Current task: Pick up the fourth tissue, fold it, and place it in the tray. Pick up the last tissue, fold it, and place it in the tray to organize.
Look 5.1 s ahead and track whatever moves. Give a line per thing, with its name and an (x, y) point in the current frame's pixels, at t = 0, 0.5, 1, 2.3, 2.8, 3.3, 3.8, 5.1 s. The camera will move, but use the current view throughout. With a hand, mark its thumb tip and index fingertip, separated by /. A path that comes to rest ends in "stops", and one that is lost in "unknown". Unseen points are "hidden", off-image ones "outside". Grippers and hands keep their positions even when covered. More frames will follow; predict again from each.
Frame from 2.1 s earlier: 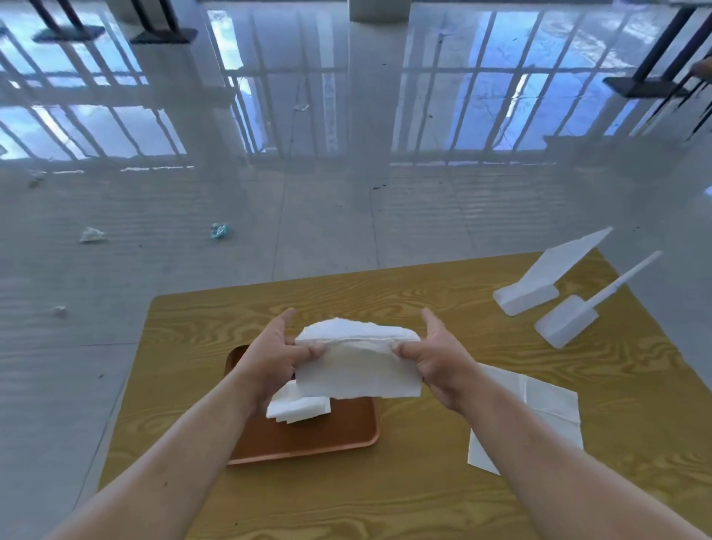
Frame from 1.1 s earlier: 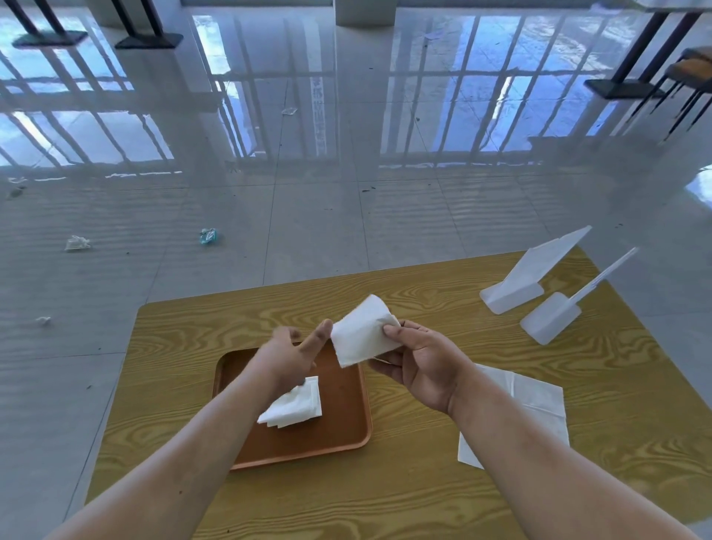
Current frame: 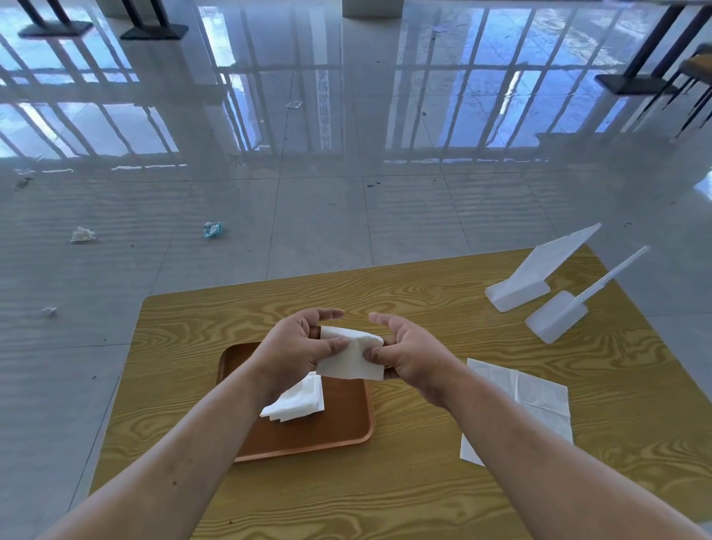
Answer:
white paper tissue: (350, 354) (358, 346) (355, 342) (340, 342) (305, 366) (292, 388) (311, 394) (311, 394)
white paper tissue: (521, 411) (521, 411) (521, 411) (521, 411) (521, 411) (521, 411) (521, 411) (533, 421)
left hand: (346, 345)/(344, 317) (338, 338)/(334, 339) (346, 320)/(350, 316) (327, 344)/(328, 323) (292, 363)/(283, 374) (275, 390)/(262, 401) (319, 361)/(312, 354) (505, 406)/(487, 402)
right hand: (363, 353)/(370, 317) (375, 344)/(375, 342) (366, 326)/(359, 328) (359, 350)/(356, 333) (329, 365)/(330, 371) (316, 384)/(326, 393) (357, 366)/(368, 380) (552, 429)/(552, 404)

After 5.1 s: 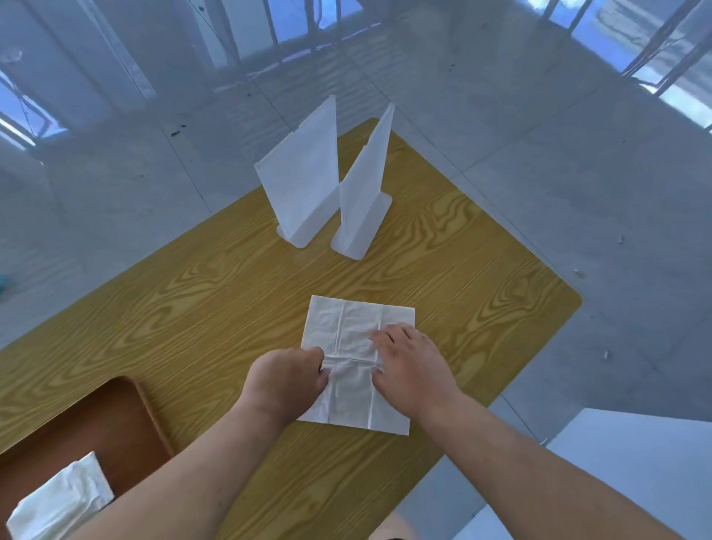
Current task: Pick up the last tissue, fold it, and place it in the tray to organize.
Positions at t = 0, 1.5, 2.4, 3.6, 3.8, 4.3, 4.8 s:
white paper tissue: (356, 363) (158, 391) (67, 453) (31, 456) (27, 449) (39, 429) (41, 448)
left hand: (324, 363)/(309, 366) (90, 370)/(70, 358) (44, 476)/(29, 422) (18, 446)/(21, 432) (11, 436)/(6, 427) (7, 437)/(12, 425) outside/(21, 438)
right hand: (373, 364)/(372, 331) (172, 404)/(170, 386) (70, 435)/(72, 362) (41, 417)/(38, 418) (37, 426)/(41, 422) (75, 404)/(44, 411) (62, 387)/(53, 418)

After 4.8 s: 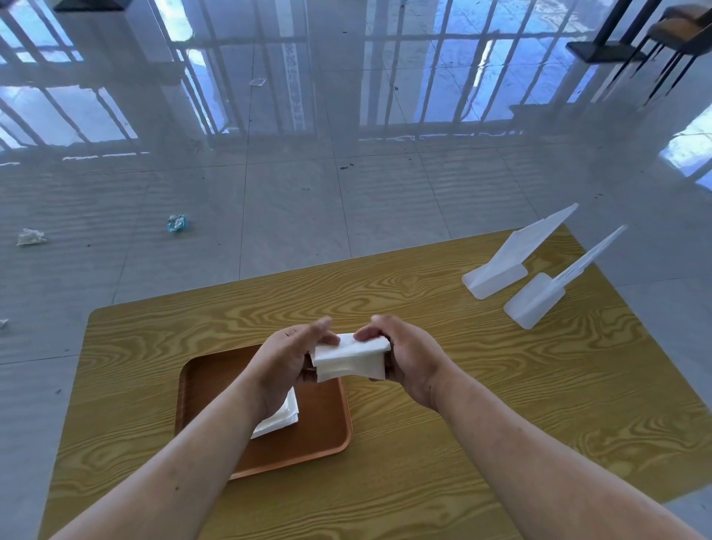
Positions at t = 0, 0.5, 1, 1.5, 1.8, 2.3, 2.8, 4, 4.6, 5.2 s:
white paper tissue: (350, 356) (341, 355) (296, 363) (254, 396) (253, 402) (253, 403) (262, 405) (263, 397) stops
left hand: (330, 320)/(340, 344) (327, 355)/(325, 342) (281, 355)/(275, 359) (240, 389)/(229, 401) (238, 396)/(229, 409) (242, 394)/(229, 394) (239, 392)/(224, 389) (277, 437)/(257, 360) (260, 392)/(233, 380) (229, 393)/(226, 398)
right hand: (372, 325)/(355, 341) (358, 352)/(355, 347) (322, 355)/(318, 354) (286, 386)/(295, 394) (283, 386)/(294, 388) (276, 400)/(290, 385) (276, 391)/(296, 374) (282, 428)/(276, 357) (268, 406)/(304, 358) (296, 386)/(306, 379)

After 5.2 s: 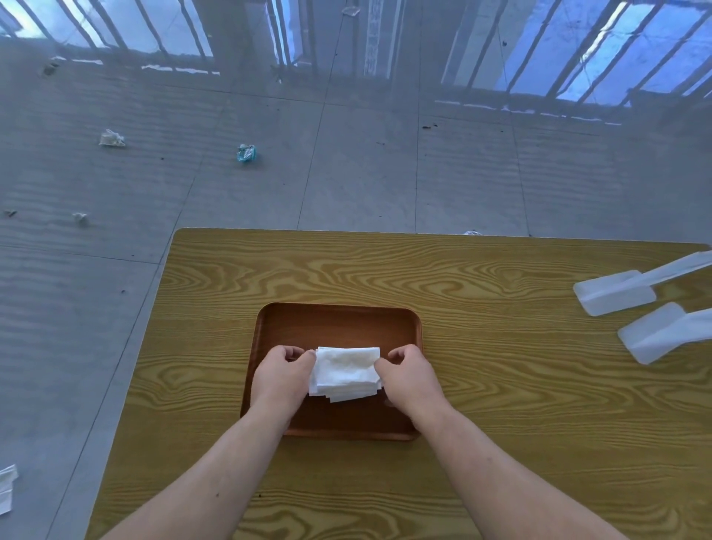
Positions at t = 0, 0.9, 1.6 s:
left hand: (309, 350)/(304, 354) (338, 388)/(335, 339) (338, 374)/(339, 369)
right hand: (380, 362)/(388, 356) (366, 383)/(359, 346) (350, 376)/(350, 356)

